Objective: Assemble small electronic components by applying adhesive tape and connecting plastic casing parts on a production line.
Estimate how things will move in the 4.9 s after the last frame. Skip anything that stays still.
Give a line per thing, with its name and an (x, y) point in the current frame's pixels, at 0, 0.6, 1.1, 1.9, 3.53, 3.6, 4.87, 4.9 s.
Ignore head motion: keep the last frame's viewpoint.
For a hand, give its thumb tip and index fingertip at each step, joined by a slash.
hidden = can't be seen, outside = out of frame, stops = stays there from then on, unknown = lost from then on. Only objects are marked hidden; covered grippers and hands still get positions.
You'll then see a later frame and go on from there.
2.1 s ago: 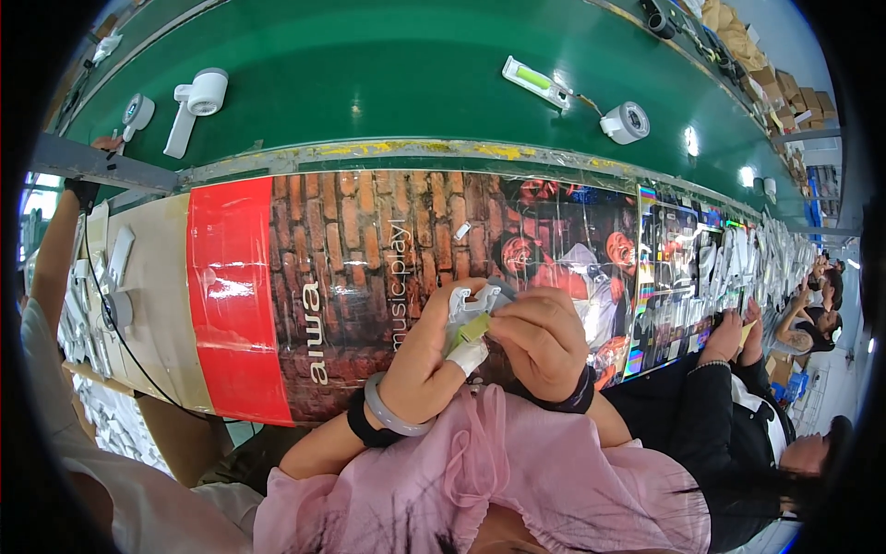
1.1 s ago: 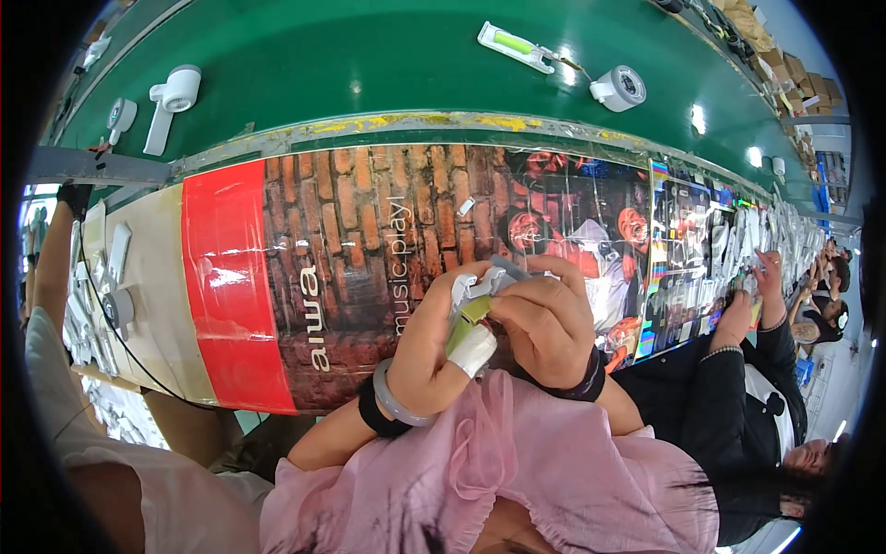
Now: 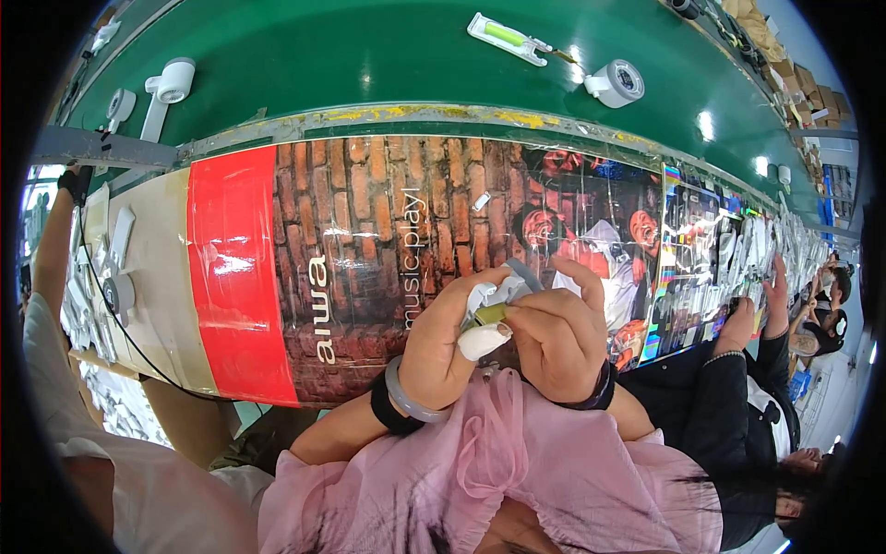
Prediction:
white mini fan with wired open handle and green battery: (487, 305) (480, 307) (485, 306) outside outside stops
white mini fan with wired open handle and green battery: (543, 55) (543, 55) (543, 55) (500, 37) (467, 276) (467, 282) (506, 281) (505, 281)
left hand: (492, 318)/(497, 269) (470, 296)/(496, 268) (465, 312)/(466, 280) (320, 1)/(315, 3) (474, 283)/(474, 228) (468, 275)/(477, 231) (500, 312)/(493, 241) (501, 312)/(494, 241)
right hand: (510, 312)/(515, 312) (499, 312)/(510, 288) (494, 337)/(502, 256) (508, 70)/(520, 48) (516, 302)/(520, 285) (510, 306)/(517, 292) (518, 298)/(529, 283) (518, 297)/(529, 284)

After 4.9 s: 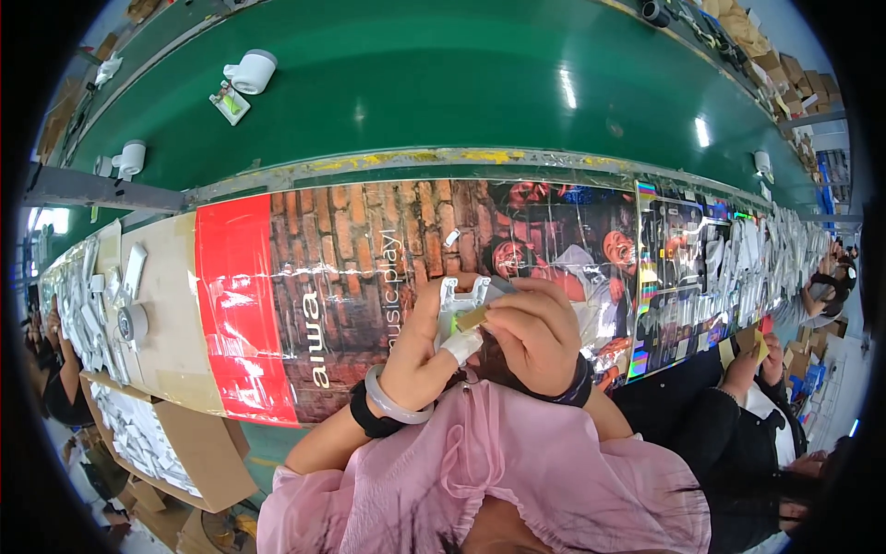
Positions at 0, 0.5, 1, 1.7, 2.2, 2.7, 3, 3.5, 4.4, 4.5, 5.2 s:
white mini fan with wired open handle and green battery: (467, 310) (471, 312) (470, 312) (470, 311) (465, 306) (456, 315) (450, 309) (430, 298) (283, 43) stops
left hand: (474, 338)/(466, 274) (479, 340)/(480, 285) (477, 343)/(478, 289) (483, 344)/(478, 287) (478, 330)/(481, 290) (482, 332)/(488, 298) (466, 317)/(481, 296) (418, 272)/(429, 256) (406, 270)/(417, 254) (429, 309)/(444, 293) (413, 287)/(425, 284)
right hand: (488, 324)/(494, 311) (491, 326)/(493, 314) (494, 326)/(495, 318) (498, 324)/(501, 313) (499, 323)/(500, 315) (498, 328)/(500, 322) (485, 328)/(486, 312) (477, 338)/(496, 266) (460, 246)/(454, 231) (448, 234)/(448, 222) (591, 302)/(591, 300)

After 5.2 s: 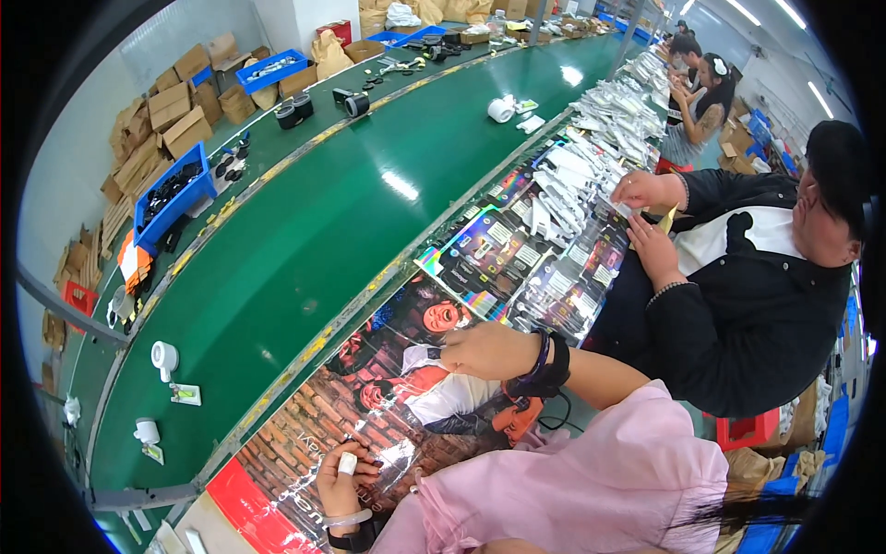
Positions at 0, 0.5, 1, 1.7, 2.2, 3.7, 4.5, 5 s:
white mini fan with wired open handle and green battery: (509, 108) (509, 108) (509, 108) (492, 115) (472, 123) (378, 456) (375, 478) (373, 480)
left hand: (348, 455)/(355, 447) (343, 457)/(350, 446) (335, 454)/(343, 449) (325, 425)/(337, 427) (333, 437)/(346, 438) (385, 461)/(378, 440) (380, 483)/(355, 452) (376, 481)/(355, 453)
right hand: (458, 366)/(458, 364) (483, 315)/(481, 308) (504, 213)/(508, 210) (467, 131)/(489, 112) (444, 132)/(460, 126) (462, 443)/(441, 439) (518, 508)/(490, 512) (493, 505)/(475, 505)

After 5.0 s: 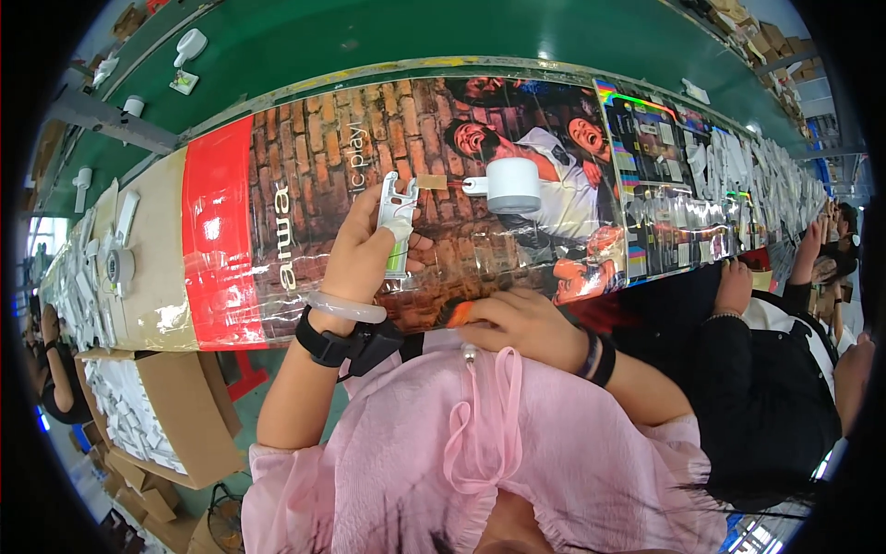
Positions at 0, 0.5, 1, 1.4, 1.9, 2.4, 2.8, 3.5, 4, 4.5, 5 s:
white mini fan with wired open handle and green battery: (401, 216) (402, 221) (405, 228) (400, 234) (407, 231) (409, 233) (407, 239) stops
left hand: (393, 229)/(394, 185) (400, 233)/(404, 192) (401, 233)/(409, 203) (402, 232)/(409, 205) (394, 229)/(403, 205) (393, 230)/(403, 207) (397, 226)/(407, 206) (396, 217)/(406, 196) (400, 212)/(410, 194) (402, 209)/(412, 190) (398, 215)/(410, 191)
right hand: (483, 354)/(466, 340) (462, 347)/(466, 340) (461, 350)/(469, 340) (513, 349)/(500, 338) (494, 292)/(480, 276) (440, 327)/(420, 328) (470, 367)/(441, 344) (490, 383)/(464, 368) (507, 421)/(483, 404) (447, 372)/(426, 353) (474, 386)/(456, 363)

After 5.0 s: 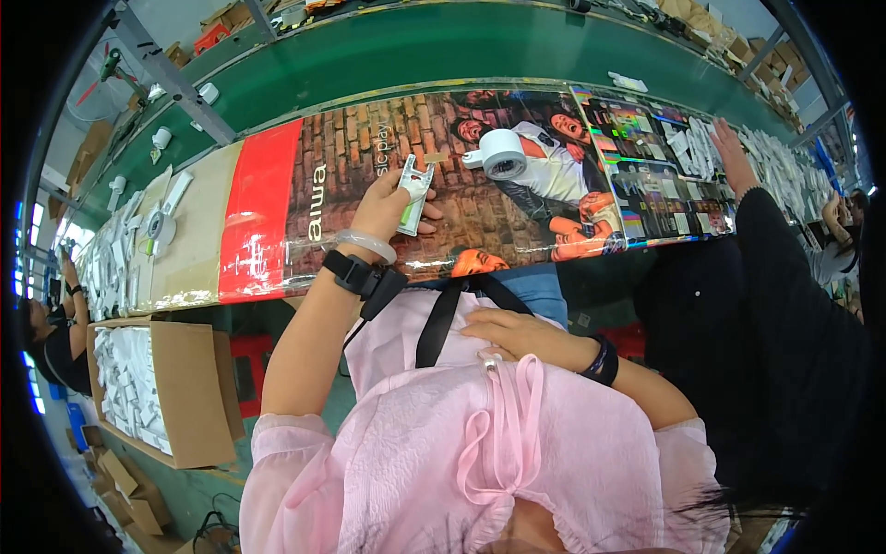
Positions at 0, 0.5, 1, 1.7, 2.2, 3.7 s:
right hand: (485, 358)/(466, 332) (479, 355)/(462, 337) (452, 318)/(465, 302) (450, 370)/(451, 338) (466, 306)/(482, 299) (478, 310)/(487, 300)

